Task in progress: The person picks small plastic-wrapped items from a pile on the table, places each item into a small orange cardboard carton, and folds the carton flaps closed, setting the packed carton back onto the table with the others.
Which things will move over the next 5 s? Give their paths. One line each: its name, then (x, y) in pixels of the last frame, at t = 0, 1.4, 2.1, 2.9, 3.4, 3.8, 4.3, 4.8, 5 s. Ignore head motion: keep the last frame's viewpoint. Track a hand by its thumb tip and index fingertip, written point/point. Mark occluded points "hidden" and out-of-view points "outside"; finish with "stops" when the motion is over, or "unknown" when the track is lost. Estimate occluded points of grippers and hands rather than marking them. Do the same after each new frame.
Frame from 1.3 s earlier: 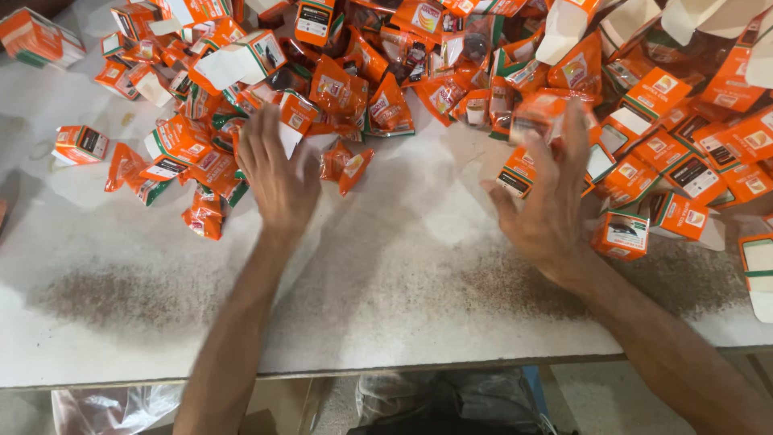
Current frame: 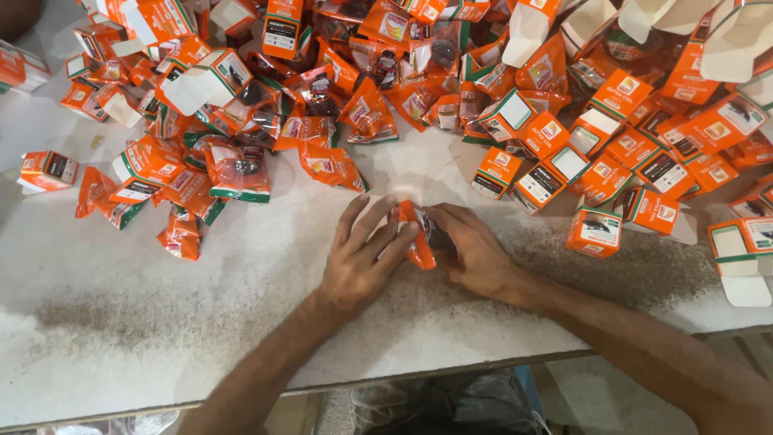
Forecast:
small orange carton: (413, 220) (423, 238) (419, 231) (552, 115) stops
small orange carton: (211, 80) (211, 80) (211, 80) (448, 224) (406, 245) (405, 242) (382, 253) (406, 243) (416, 235)
orange plastic-wrapped item: (331, 167) (331, 167) (331, 167) (331, 167) (342, 232) (403, 260) (377, 263) (406, 245) (418, 236)
left hand: (403, 249)/(411, 223) (410, 244)/(419, 220) (411, 263)/(421, 243) (422, 211)/(438, 198) (353, 241)/(350, 211) (409, 279)/(407, 252) (379, 257)/(364, 228) (405, 246)/(402, 232) (415, 236)/(414, 217)
right hand: (440, 255)/(424, 210) (433, 250)/(436, 224) (438, 256)/(425, 244) (442, 245)/(442, 192) (415, 272)/(419, 235) (421, 277)/(418, 242) (395, 283)/(398, 234) (414, 267)/(431, 216) (426, 262)/(444, 214)

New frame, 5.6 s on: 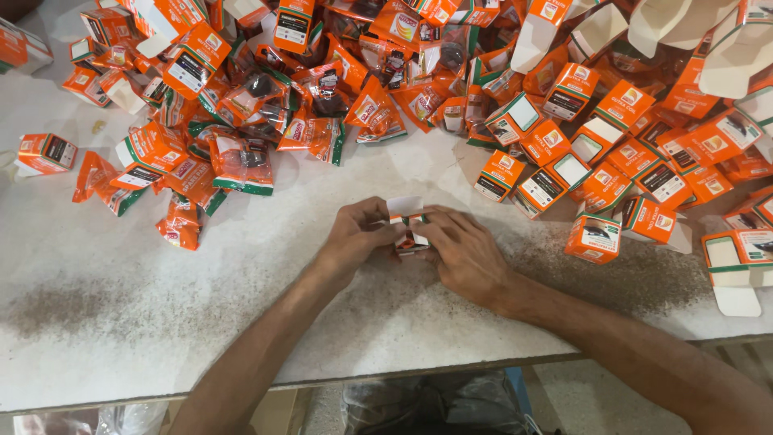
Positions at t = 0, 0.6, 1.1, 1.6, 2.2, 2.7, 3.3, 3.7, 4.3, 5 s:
small orange carton: (409, 231) (406, 232) (396, 236) (397, 211) (494, 87) stops
small orange carton: (196, 62) (196, 62) (196, 62) (196, 62) (366, 209) (387, 210) (383, 210) (379, 220) (382, 218) (385, 223)
orange plastic-wrapped item: (312, 137) (312, 137) (312, 137) (312, 137) (312, 137) (301, 158) (382, 220) (377, 220) (382, 222) hidden
left hand: (399, 225)/(399, 222) (401, 256)/(407, 232) (386, 266)/(391, 255) (360, 236)/(370, 211) (365, 197)/(367, 190) (311, 176)/(315, 143) (373, 238)/(372, 211) (369, 214)/(351, 192) (357, 215)/(368, 210) (368, 238)/(371, 219)
right hand: (425, 254)/(416, 225) (416, 254)/(429, 222) (407, 258)/(415, 225) (423, 227)/(407, 216) (392, 237)/(387, 183) (390, 237)/(395, 193) (406, 246)/(393, 201) (392, 247)/(393, 195) (394, 246)/(380, 215) (392, 244)/(384, 225)

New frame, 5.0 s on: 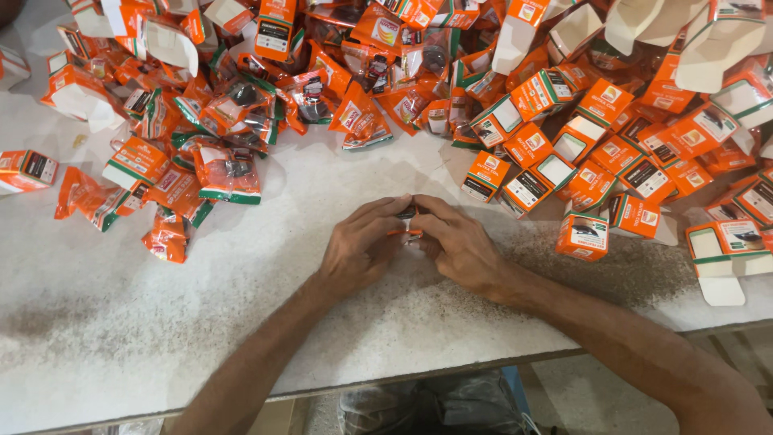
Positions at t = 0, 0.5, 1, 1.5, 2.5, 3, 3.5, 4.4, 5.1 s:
small orange carton: (411, 225) (474, 161) hidden hidden hidden hidden hidden hidden hidden
small orange carton: (518, 30) (518, 30) (515, 34) (394, 225) (397, 234) (390, 225) (390, 227) (393, 232) (403, 208)
orange plastic-wrapped item: (360, 120) (360, 120) (360, 120) (342, 115) (389, 231) (394, 226) hidden hidden hidden
left hand: (399, 239)/(403, 221) (386, 209)/(386, 189) (493, 33)/outside (336, 153)/(370, 120) (392, 236)/(384, 221) (401, 226)/(392, 212) (390, 219)/(390, 216) (387, 253)/(387, 241) (375, 250)/(376, 210)
right hand: (420, 244)/(414, 226) (451, 196)/(464, 169) (472, 177)/(526, 128) (390, 249)/(396, 200) (410, 253)/(404, 213) (403, 254)/(412, 208) (413, 250)/(400, 221) (402, 252)/(404, 224) (418, 224)/(412, 211)

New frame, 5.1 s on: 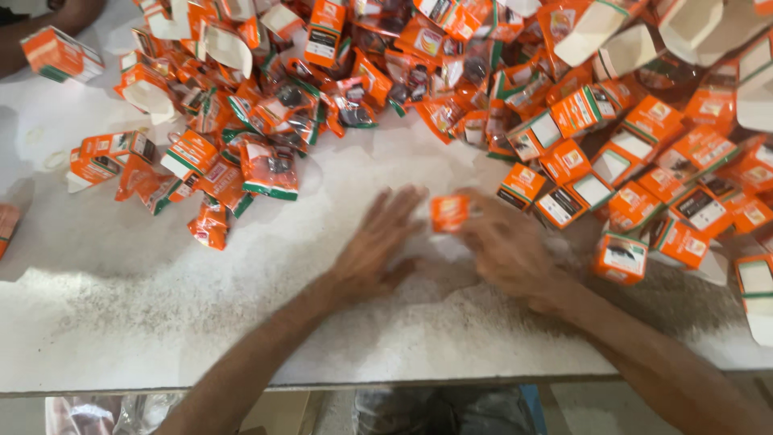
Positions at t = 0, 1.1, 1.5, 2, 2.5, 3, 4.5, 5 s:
small orange carton: (451, 214) (526, 98) stops
small orange carton: hidden (447, 229) (433, 234) (435, 236) (425, 231) (424, 226) (446, 215) (454, 172)
orange plastic-wrapped item: (269, 168) (257, 157) (365, 217) (435, 231) (435, 232) (425, 227) hidden hidden
left hand: (418, 253)/(424, 215) (307, 168)/(273, 144) (352, 233)/(350, 202) (430, 245)/(431, 223) (425, 220)/(418, 206) (409, 238)/(425, 214) (395, 247)/(412, 217) (352, 223)/(376, 202)
right hand: (462, 231)/(459, 217) (431, 249)/(454, 203) (435, 257)/(437, 214) (443, 256)/(441, 213) (439, 265)/(448, 206) (434, 269)/(432, 222) (440, 230)/(440, 186) (437, 259)/(426, 200)

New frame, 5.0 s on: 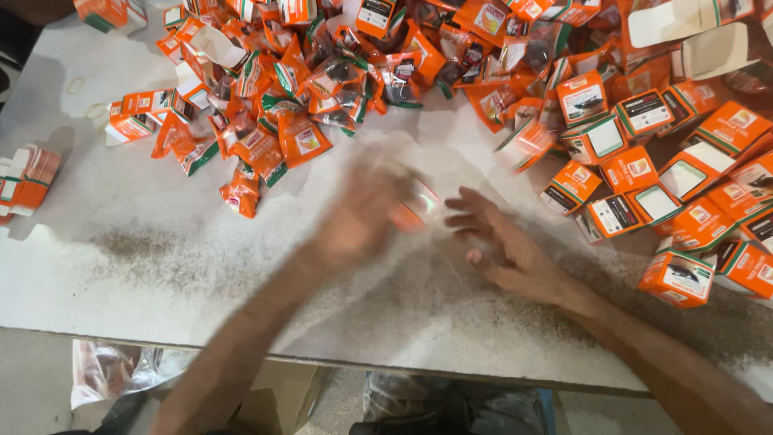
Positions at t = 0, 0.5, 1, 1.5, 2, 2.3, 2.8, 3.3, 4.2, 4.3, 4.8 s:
small orange carton: (527, 145) (527, 145) (527, 145) (527, 145) (527, 145) (527, 145) (527, 145) (527, 145) (527, 145) (507, 175) (692, 252)
small orange carton: (412, 203) (465, 227) (459, 236) (462, 231) (457, 221) (456, 219) (461, 224) (467, 226) (458, 177) hidden hidden
orange plastic-wrapped item: (302, 138) (325, 140) (379, 217) (473, 235) (470, 221) (460, 219) hidden hidden hidden hidden hidden
small orange carton: (630, 210) (630, 210) (630, 210) (630, 210) (630, 210) (630, 210) (630, 210) (630, 210) (630, 210) (630, 210) (739, 268)
small orange carton: (746, 268) (746, 268) (746, 268) (746, 268) (746, 268) (746, 268) (746, 268) (746, 268) (746, 268) (746, 268) outside
left hand: (380, 212)/(408, 194) (331, 161)/(312, 117) (377, 224)/(370, 205) (459, 259)/(470, 231) (462, 225)/(442, 190) (462, 220)/(454, 212) (460, 215)/(458, 213) (456, 244)/(465, 224) (479, 202)/(479, 152) (506, 213)/(506, 135) (688, 301)/(703, 172)
right hand: (465, 259)/(460, 196) (456, 256)/(473, 193) (461, 266)/(470, 213) (468, 263)/(478, 217) (462, 256)/(478, 209) (473, 252)/(478, 208) (477, 251)/(474, 223) (482, 249)/(489, 214) (489, 260)/(487, 216) (508, 283)/(508, 238) (719, 344)/outside

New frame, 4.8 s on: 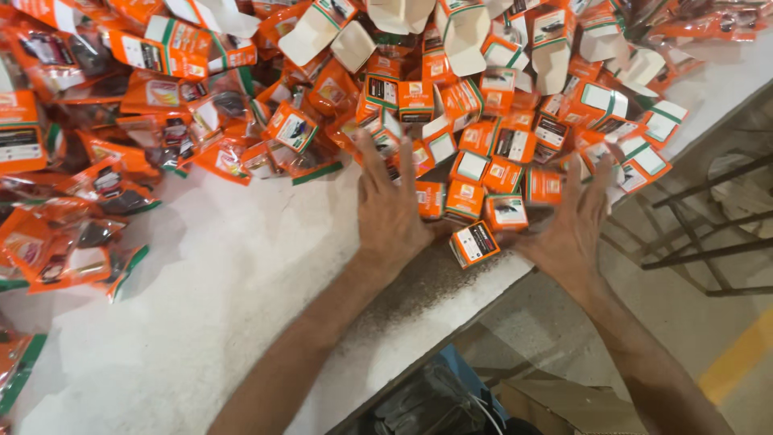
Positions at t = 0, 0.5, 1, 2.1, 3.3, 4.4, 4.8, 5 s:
small orange carton: (428, 199) (478, 146) hidden hidden hidden hidden hidden hidden
small orange carton: hidden hidden hidden (268, 292) (315, 270) (296, 246) (314, 266) (308, 263)
orange plastic-wrapped item: hidden hidden hidden hidden hidden (215, 201) (244, 181) (213, 209)
small orange carton: (466, 187) (510, 143) (515, 148) hidden hidden hidden hidden hidden
small orange carton: (506, 211) (544, 143) (550, 150) hidden hidden hidden hidden hidden
left hand: (459, 227)/(399, 138) (499, 173)/(471, 87) (477, 208)/(502, 171) (295, 313)/(258, 256) (310, 292)/(281, 246) (270, 253)/(255, 233) (262, 207)/(248, 169) (228, 235)/(204, 203)
right hand: (496, 241)/(580, 158) (524, 174)/(597, 84) (621, 163)/(660, 109) outside (161, 73)/(168, 49) (321, 283)/(312, 204) (323, 292)/(320, 205) (326, 287)/(318, 219)

